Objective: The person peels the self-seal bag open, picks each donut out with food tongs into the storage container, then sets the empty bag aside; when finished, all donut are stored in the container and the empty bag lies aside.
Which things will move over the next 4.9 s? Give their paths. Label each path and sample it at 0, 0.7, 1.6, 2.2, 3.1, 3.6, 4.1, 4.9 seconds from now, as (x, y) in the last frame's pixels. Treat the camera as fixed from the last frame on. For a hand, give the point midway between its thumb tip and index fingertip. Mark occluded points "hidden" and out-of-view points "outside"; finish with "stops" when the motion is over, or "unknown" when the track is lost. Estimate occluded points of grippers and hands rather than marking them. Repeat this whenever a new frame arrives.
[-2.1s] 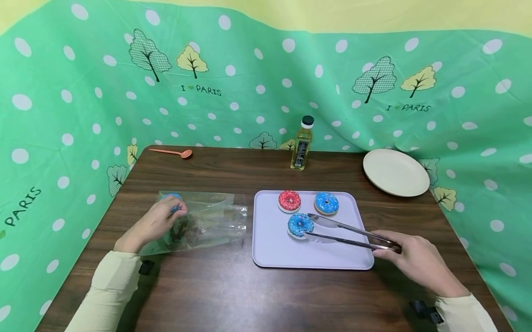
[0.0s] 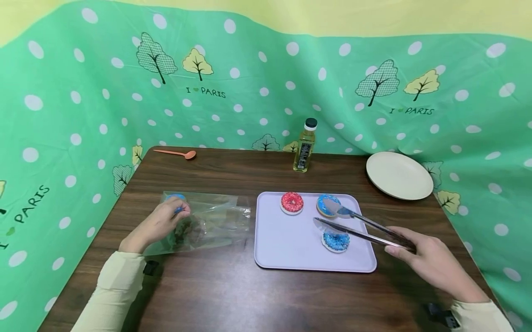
metal food tongs: (366, 229) (322, 220) (263, 217) (237, 215) (223, 211) (219, 212) (215, 213) (236, 214)
blue sprinkled donut: (176, 201) (176, 201) (176, 201) (176, 201) (176, 201) (176, 201) (177, 204) (192, 209)
right hand: (396, 238) (349, 231) (290, 225) (260, 221) (250, 220) (240, 219) (234, 220) (259, 221)

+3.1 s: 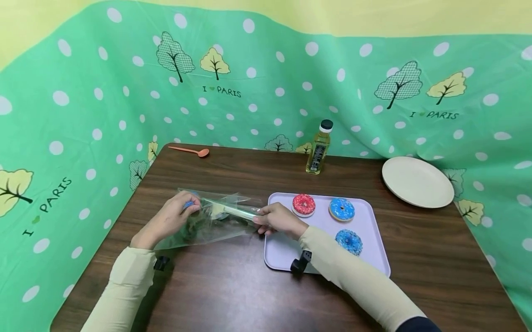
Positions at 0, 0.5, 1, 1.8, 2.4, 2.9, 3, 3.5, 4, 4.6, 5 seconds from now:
metal food tongs: (234, 210) (231, 211) (227, 212) (248, 214) (270, 216) (303, 219) (311, 222) (343, 240) (359, 244) (359, 234) (375, 222)
blue sprinkled donut: (190, 202) (190, 202) (190, 202) (205, 207) (224, 211) (254, 211) (261, 214) (287, 235) (300, 241) stops
right hand: (261, 221) (251, 219) (245, 220) (270, 222) (296, 225) (335, 230) (343, 232) (375, 249) (391, 253) (394, 247) (407, 241)

